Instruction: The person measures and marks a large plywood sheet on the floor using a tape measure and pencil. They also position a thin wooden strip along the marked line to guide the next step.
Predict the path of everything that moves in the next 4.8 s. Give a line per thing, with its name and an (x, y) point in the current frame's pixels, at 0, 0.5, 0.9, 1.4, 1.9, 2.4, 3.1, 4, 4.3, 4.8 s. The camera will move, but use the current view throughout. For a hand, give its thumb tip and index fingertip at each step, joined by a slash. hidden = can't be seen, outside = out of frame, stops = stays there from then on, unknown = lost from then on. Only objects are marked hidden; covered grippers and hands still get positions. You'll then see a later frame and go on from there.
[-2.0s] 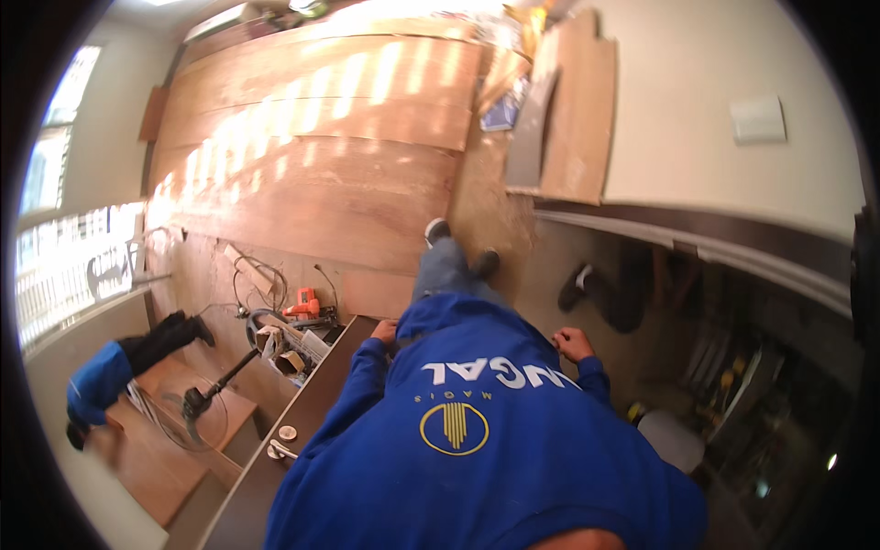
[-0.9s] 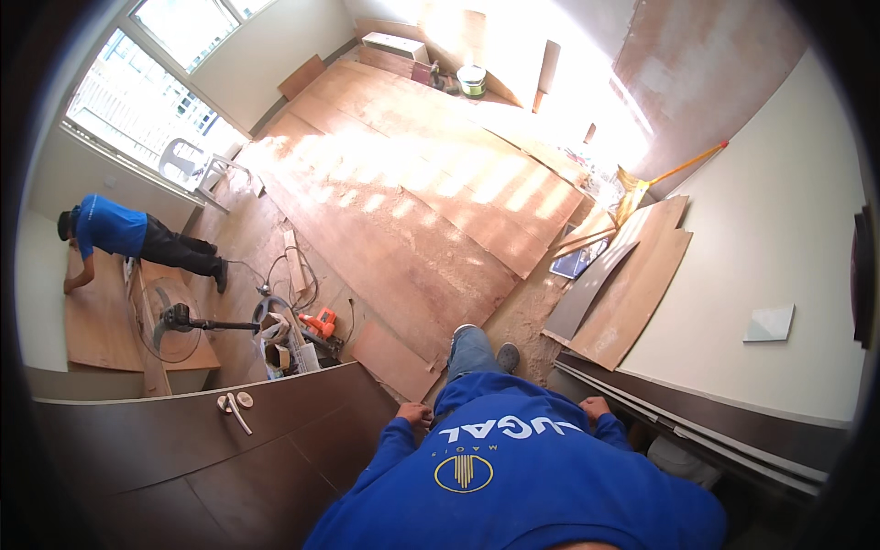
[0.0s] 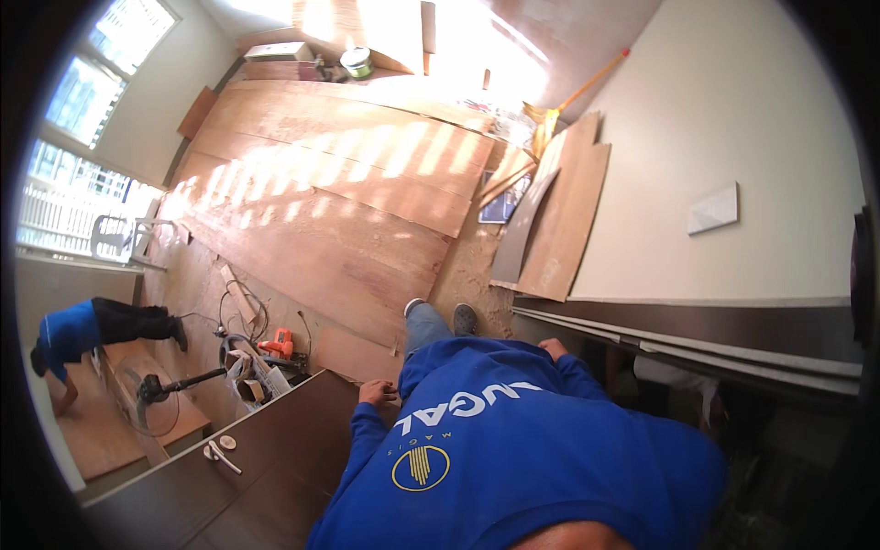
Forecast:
left hand: (391, 385)/(393, 382) (380, 379)/(385, 376) (386, 377)/(390, 376) (392, 373)/(395, 373) (395, 370)/(397, 370) (397, 374)/(400, 374) (397, 382)/(400, 382) (370, 421)/(375, 421) (327, 397)/(331, 400) (285, 361)/(289, 362)
right hand: (533, 350)/(536, 351) (528, 343)/(527, 345) (532, 345)/(533, 346) (536, 338)/(536, 342) (537, 343)/(539, 345) (538, 339)/(540, 342) (535, 338)/(538, 340) (472, 326)/(473, 328) (423, 343)/(425, 346) (406, 343)/(418, 339)

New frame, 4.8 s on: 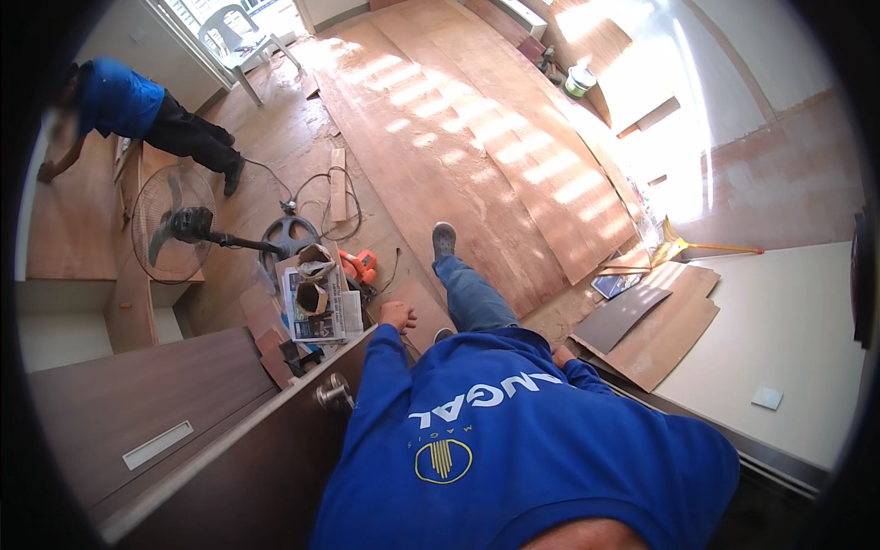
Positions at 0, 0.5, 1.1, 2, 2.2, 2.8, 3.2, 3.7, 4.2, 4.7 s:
large plywood sheet: (433, 190) (433, 190) (433, 190) (433, 190) (433, 190) (433, 190) (393, 152) (391, 143) (398, 122) (406, 109)
left hand: (411, 307)/(412, 310) (348, 280)/(353, 283) (325, 216)/(326, 223) (267, 147)/(266, 152) (300, 136)/(300, 141) (350, 147)/(348, 153) (347, 140)/(343, 151) (346, 133)/(346, 144) (338, 123)/(340, 129) (328, 92)/(327, 102)
right hand: (538, 359)/(544, 360) (497, 195)/(495, 201) (502, 222)/(501, 225) (362, 164)/(359, 171) (371, 176)/(367, 183) (399, 218)/(391, 232) (404, 226)/(393, 232) (401, 218)/(397, 225) (400, 217)/(396, 225) (408, 194)/(403, 204)

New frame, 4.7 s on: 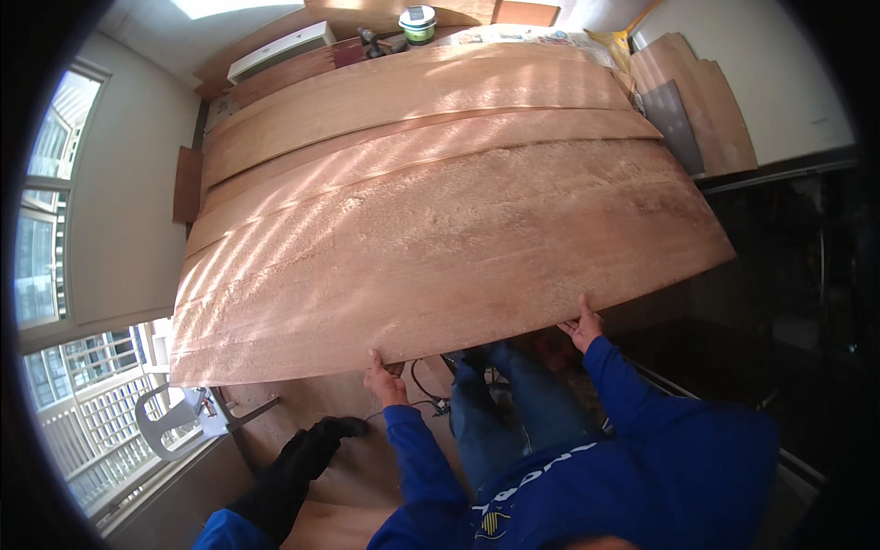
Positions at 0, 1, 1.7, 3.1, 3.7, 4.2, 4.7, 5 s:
large plywood sheet: (447, 245) (468, 259) (427, 98) (414, 28) outside outside outside outside
left hand: (370, 350)/(378, 351) (190, 305)/(223, 337) (162, 11)/(166, 80) outside unknown
right hand: (583, 295)/(576, 301) (723, 238)/(691, 276) outside unknown

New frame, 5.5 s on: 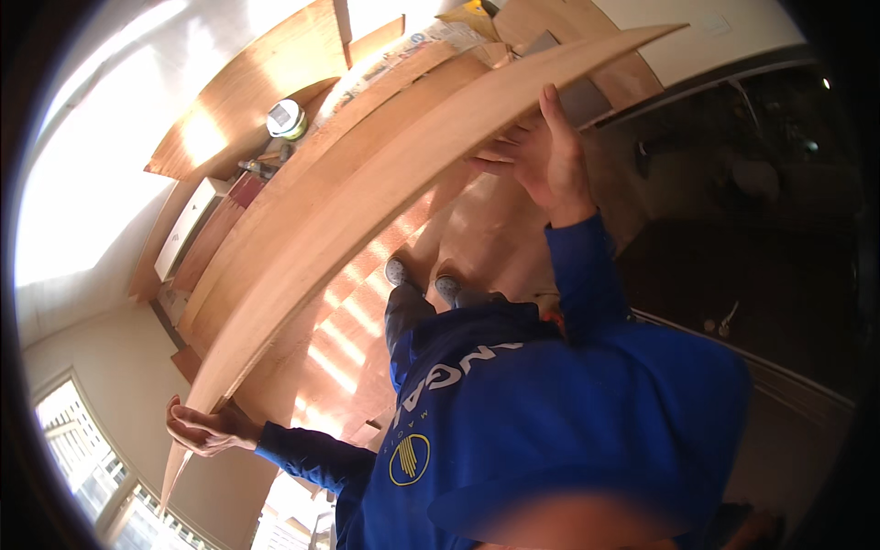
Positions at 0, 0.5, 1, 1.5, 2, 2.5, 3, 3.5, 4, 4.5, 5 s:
large plywood sheet: (364, 199) (388, 266) (424, 245) (414, 260) (385, 301) (408, 288) (437, 274) (443, 260) (441, 252) (424, 253) (419, 239)
left hand: (168, 405)/(172, 401) (295, 471)/(296, 477) (296, 465)/(298, 450) (317, 464)/(319, 443) (358, 461)/(364, 442) (388, 456)/(399, 433) (400, 451)/(414, 440) (413, 435)/(423, 427) (427, 424)/(440, 420) (417, 397)/(427, 394) (403, 383)/(412, 380)
right hand: (556, 95)/(502, 95) (584, 206)/(561, 202) (588, 234)/(567, 234) (601, 242)/(585, 236) (611, 269)/(603, 267) (603, 295)/(591, 292) (583, 315)/(573, 317) (566, 318)/(559, 318) (561, 328)/(549, 328) (545, 303)/(536, 305) (523, 293)/(514, 294)

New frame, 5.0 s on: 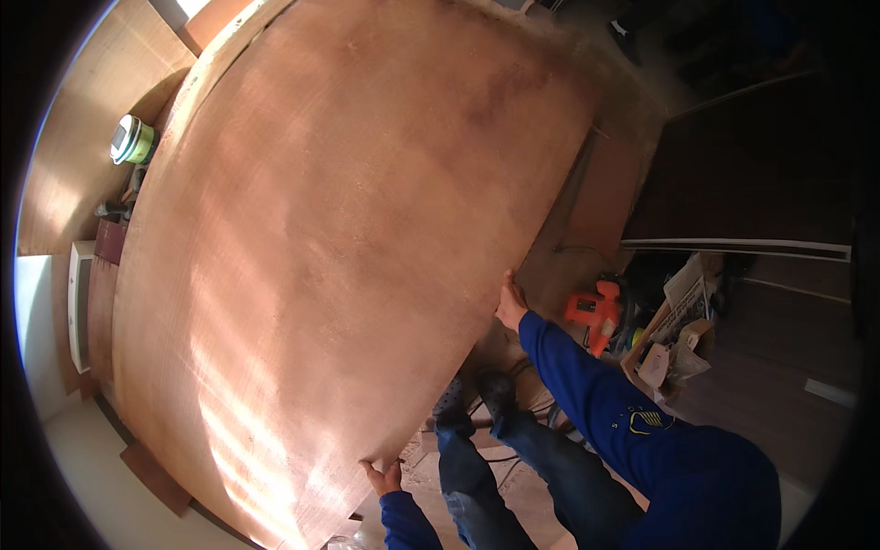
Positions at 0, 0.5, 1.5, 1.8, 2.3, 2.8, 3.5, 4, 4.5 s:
large plywood sheet: (330, 234) (331, 249) (319, 208) (319, 208) (319, 208) (319, 208) (312, 245) (305, 262) (292, 304)
small rectangular plywood offcut: (602, 190) (602, 190) (602, 190) (602, 190) (602, 190) (602, 190) (586, 206) (596, 219) (539, 307)
left hand: (354, 463)/(371, 451) (387, 442)/(364, 439) (439, 448)/(437, 447) (459, 455)/(456, 453) (444, 414)/(439, 417) (446, 389)/(443, 394) (397, 382)/(410, 395) (396, 385)/(410, 382) (401, 391)/(418, 382)
right hand: (507, 266)/(494, 274) (495, 264)/(487, 278) (577, 444)/(578, 449) (589, 442)/(590, 444) (595, 306)/(599, 311) (598, 240)/(600, 240) (588, 229)/(589, 234) (620, 222)/(622, 225) (563, 334)/(551, 336)

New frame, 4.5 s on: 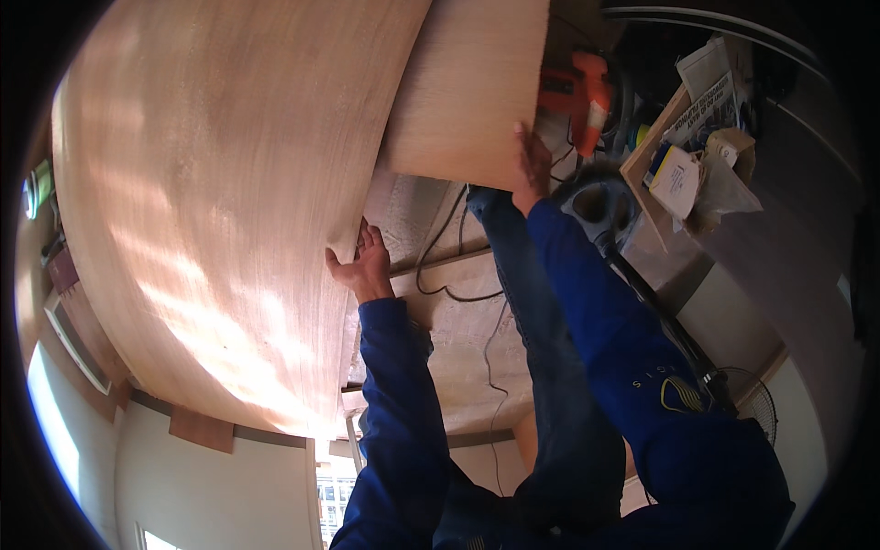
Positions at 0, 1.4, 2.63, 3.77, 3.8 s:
large plywood sheet: (220, 192) (219, 76) stops
small rectangular plywood offcut: (467, 89) (393, 166) stops
left hand: (323, 248)/(348, 228) (331, 422)/(338, 423) unknown
right hand: (522, 126)/(509, 132) (449, 254)/(456, 260) unknown

